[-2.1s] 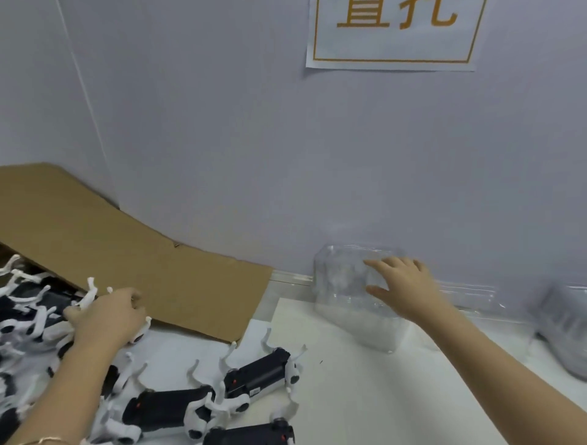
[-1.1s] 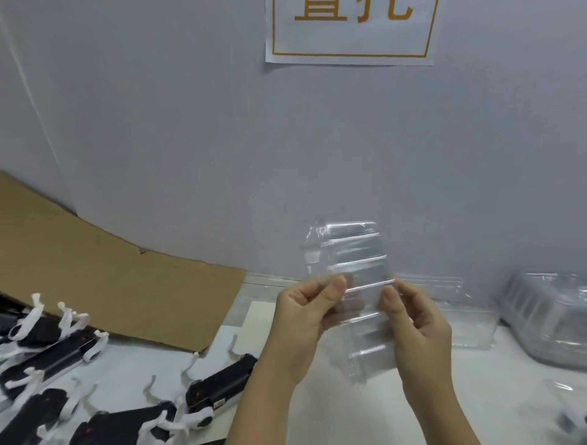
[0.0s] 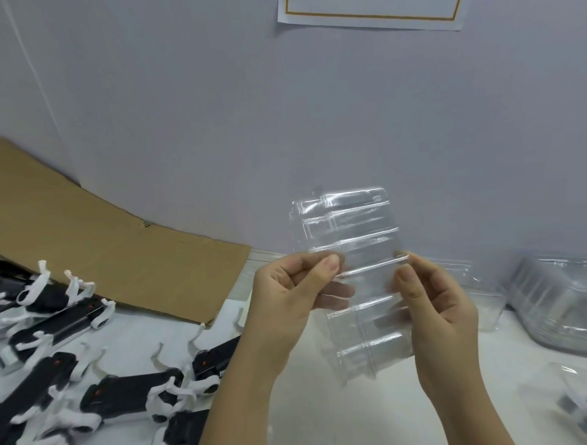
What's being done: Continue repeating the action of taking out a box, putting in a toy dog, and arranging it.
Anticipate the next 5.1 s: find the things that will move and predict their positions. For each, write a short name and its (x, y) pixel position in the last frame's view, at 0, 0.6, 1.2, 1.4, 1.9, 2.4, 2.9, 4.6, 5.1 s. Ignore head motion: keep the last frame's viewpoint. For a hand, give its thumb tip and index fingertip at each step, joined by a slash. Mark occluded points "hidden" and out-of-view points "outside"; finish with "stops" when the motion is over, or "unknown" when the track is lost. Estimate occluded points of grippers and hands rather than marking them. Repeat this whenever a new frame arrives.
stack of clear plastic trays: (353, 280) (345, 286) (345, 276) (321, 259) (302, 260) (353, 256) (352, 274) stops
clear plastic tray: hidden hidden (441, 260) (484, 282) (393, 431) outside stops
left hand: (343, 258)/(348, 257) (338, 271)/(341, 265) (326, 258)/(332, 253) (299, 246)/(300, 240) (285, 255)/(288, 254) (346, 285)/(344, 288) (356, 313)/(357, 311) unknown
right hand: (403, 275)/(392, 257) (396, 273)/(383, 259) (502, 259)/(485, 248) (567, 302)/(547, 277) outside (383, 298)/(391, 248) (382, 298)/(369, 269) unknown

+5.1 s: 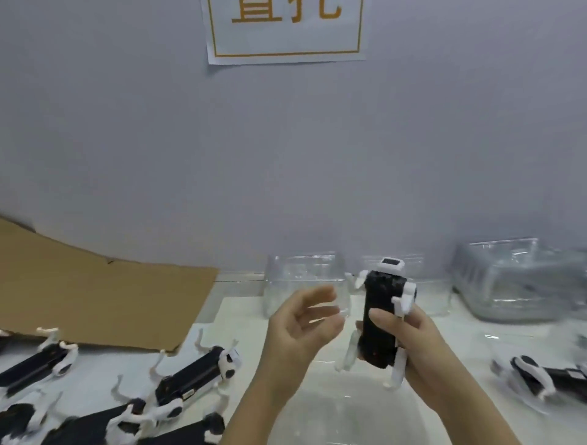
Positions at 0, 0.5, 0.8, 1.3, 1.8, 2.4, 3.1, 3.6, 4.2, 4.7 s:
clear plastic tray: (349, 408) (349, 408) (349, 408) (349, 408) (349, 408) (351, 435) (344, 412) (330, 321) (373, 327) (330, 332)
black and white toy dog: (381, 317) (333, 317) (319, 316) (359, 316) (330, 313) (346, 379) (342, 392) (325, 311) (344, 321) (327, 324)
left hand: (345, 325)/(339, 287) (326, 313)/(320, 303) (298, 312)/(300, 305) (330, 319)/(328, 288) (331, 329)/(318, 310) outside/(295, 335) (331, 416)/(272, 331) (305, 309)/(265, 270) (303, 338)/(298, 292) (316, 352)/(317, 306)
right hand: (370, 315)/(362, 302) (328, 337)/(330, 297) (341, 344)/(347, 291) (347, 334)/(356, 304) (347, 322)/(341, 291) (354, 386)/(334, 359) (352, 365)/(378, 312) (355, 314)/(382, 267) (348, 335)/(300, 347) (330, 332)/(298, 347)

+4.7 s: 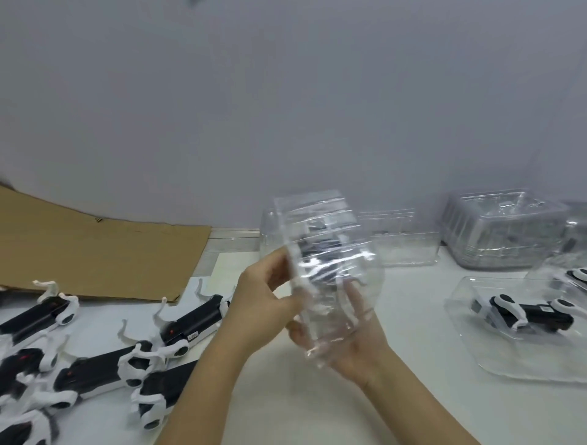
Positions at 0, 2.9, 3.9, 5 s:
stack of clear plastic trays: (299, 235) (299, 235) (294, 236) (336, 216)
black and white toy dog: (194, 322) hidden (171, 303) (171, 303)

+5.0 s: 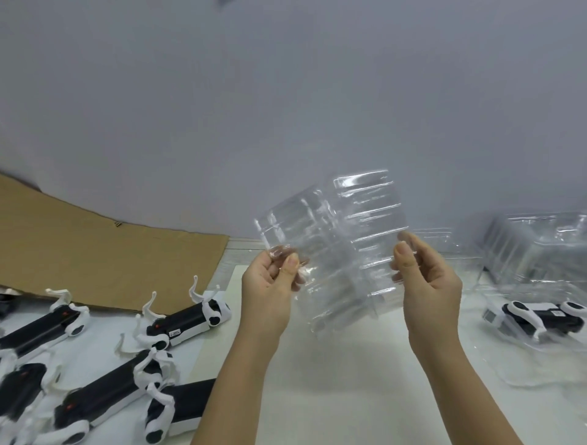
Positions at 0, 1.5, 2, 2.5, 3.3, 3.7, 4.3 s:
stack of clear plastic trays: (369, 239) (378, 191) (359, 220) (323, 275) stops
clear plastic tray: (310, 261) (334, 336) (328, 397) stops
black and white toy dog: (183, 322) (183, 322) (183, 322) (183, 322) (285, 235) (342, 269) (359, 263)
left hand: (291, 258)/(294, 251) (334, 350)/(339, 356) unknown
right hand: (400, 244)/(402, 231) (408, 207)/(405, 192) unknown

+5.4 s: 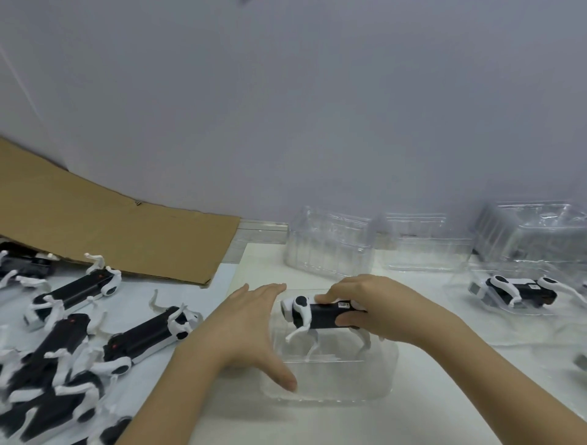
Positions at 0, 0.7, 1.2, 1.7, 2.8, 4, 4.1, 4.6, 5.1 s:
clear plastic tray: (330, 353) (327, 343) (343, 256) (344, 257) (330, 248) (435, 380) (459, 390) outside outside
black and white toy dog: (323, 314) (320, 322) (340, 257) (337, 252) (339, 243) (412, 370) (435, 384) (570, 383) outside
left hand: (297, 386)/(286, 277) (312, 371)/(281, 265) (325, 249)/(293, 226) (321, 244)/(289, 226) (310, 253)/(313, 215) (387, 383)/(349, 355) (373, 387)/(370, 352) outside/(486, 321) outside/(582, 348)
right hand: (333, 310)/(312, 293) (327, 304)/(324, 268) (363, 260)/(394, 221) (363, 248)/(395, 213) (361, 253)/(343, 248) (455, 345)/(469, 310) (500, 360)/(513, 321) outside outside

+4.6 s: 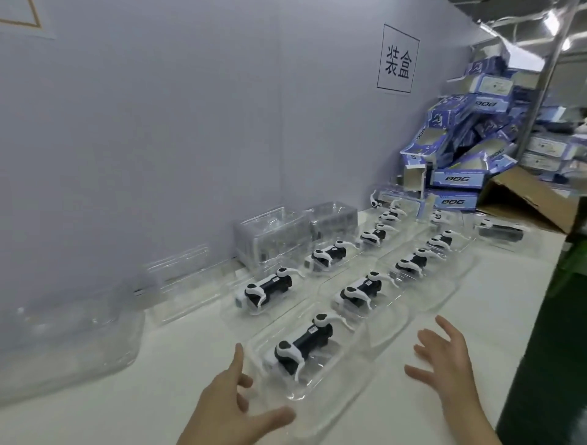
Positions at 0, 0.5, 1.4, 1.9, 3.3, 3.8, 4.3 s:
stack of clear plastic trays: (64, 339) (64, 339) (64, 339) (2, 360) (14, 355) stops
clear plastic tray: (310, 362) (341, 319) hidden hidden hidden hidden hidden
black and white toy dog: (305, 344) (336, 303) hidden hidden hidden hidden hidden
left hand: (297, 418)/(239, 335) (328, 339)/(303, 314) outside outside unknown
right hand: (418, 334)/(430, 317) (413, 322)/(421, 306) (43, 359)/(34, 319) (16, 352)/(10, 308) unknown

